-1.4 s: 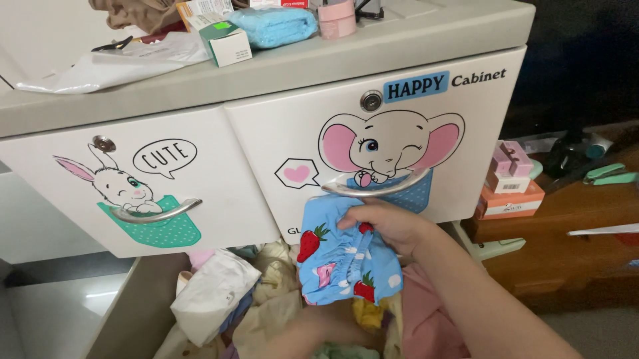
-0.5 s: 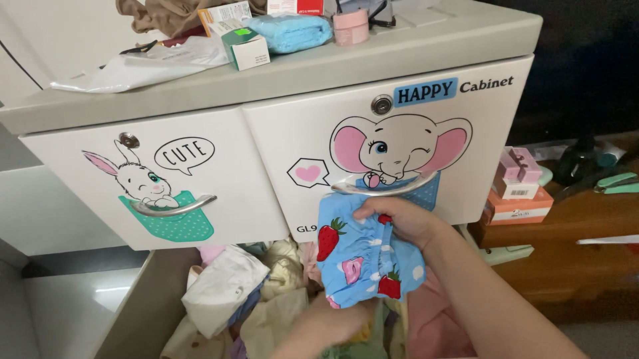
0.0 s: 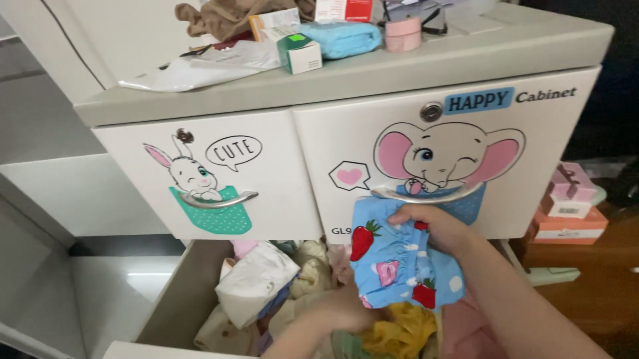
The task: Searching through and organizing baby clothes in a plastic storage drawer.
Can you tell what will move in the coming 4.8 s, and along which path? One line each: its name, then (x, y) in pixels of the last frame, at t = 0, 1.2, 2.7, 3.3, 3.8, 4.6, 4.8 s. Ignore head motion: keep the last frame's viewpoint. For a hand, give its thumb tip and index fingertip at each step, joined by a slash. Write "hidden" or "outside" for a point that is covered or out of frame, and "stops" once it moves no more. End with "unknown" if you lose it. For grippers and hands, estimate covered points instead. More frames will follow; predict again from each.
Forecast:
blue strawberry-print shorts: (401, 255) (399, 260) (296, 336) (279, 356) hidden hidden hidden
bundle of white, blue and salmon clothes: (256, 282) (261, 297) (198, 274) (308, 292) (306, 335) (302, 339) (307, 327)
yellow baby garment: (399, 329) (376, 315) stops
left hand: (382, 303)/(382, 279) (261, 295)/(243, 269) (198, 250)/(207, 229) (290, 288)/(297, 278) (266, 348)/(286, 341) (283, 326)/(294, 317) (280, 291)/(285, 282)
right hand: (392, 219)/(379, 220) (404, 218)/(400, 215) (309, 321)/(309, 301) (302, 249)/(290, 275) (299, 316)/(299, 299) (319, 354)/(328, 336) (299, 305)/(296, 294)

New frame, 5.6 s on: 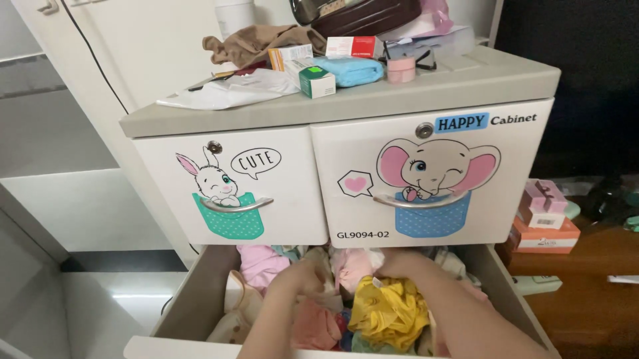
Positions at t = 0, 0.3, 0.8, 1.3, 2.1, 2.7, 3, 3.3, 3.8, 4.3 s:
cream baby garment: (321, 274) (311, 266) (324, 283) (303, 284) (300, 286) (296, 277) (281, 294) (308, 270) (300, 270) (302, 273)
bright pink baby garment: (263, 264) (263, 264) (263, 264) (263, 264) (263, 264) (242, 257) (239, 258) (233, 256) (237, 254) (257, 287)
pale pink and white baby garment: (355, 267) (349, 264) (333, 268) (348, 262) (353, 258) stops
left hand: (316, 285)/(316, 282) (320, 306)/(323, 291) (314, 297)/(311, 269) (297, 295)/(305, 268) (296, 276)/(298, 262) (279, 274)/(285, 253) (270, 267)/(270, 255) (265, 272)/(267, 246) (270, 271)/(269, 244) (255, 259)/(251, 250)
right hand: (376, 279)/(376, 243) (361, 253)/(375, 229) (342, 275)/(336, 252) (337, 284)/(338, 268) (315, 293)/(319, 258) (300, 301)/(306, 261) (284, 305)/(276, 280) (308, 248)/(314, 249) (307, 252)/(299, 238) (287, 274)/(286, 239)

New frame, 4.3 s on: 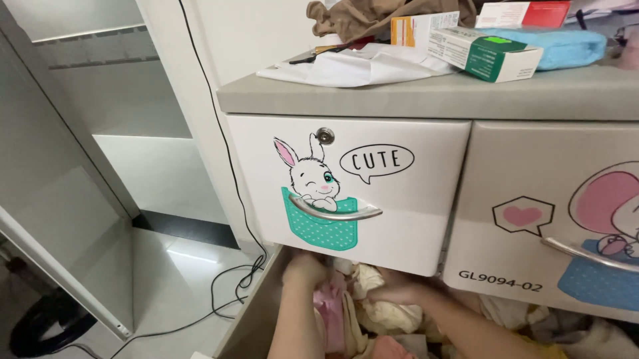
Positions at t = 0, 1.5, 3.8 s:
left hand: (327, 271)/(321, 259) (322, 275)/(314, 255) (319, 282)/(311, 273)
right hand: (368, 301)/(366, 255) (365, 264)/(362, 263) outside/(373, 358)

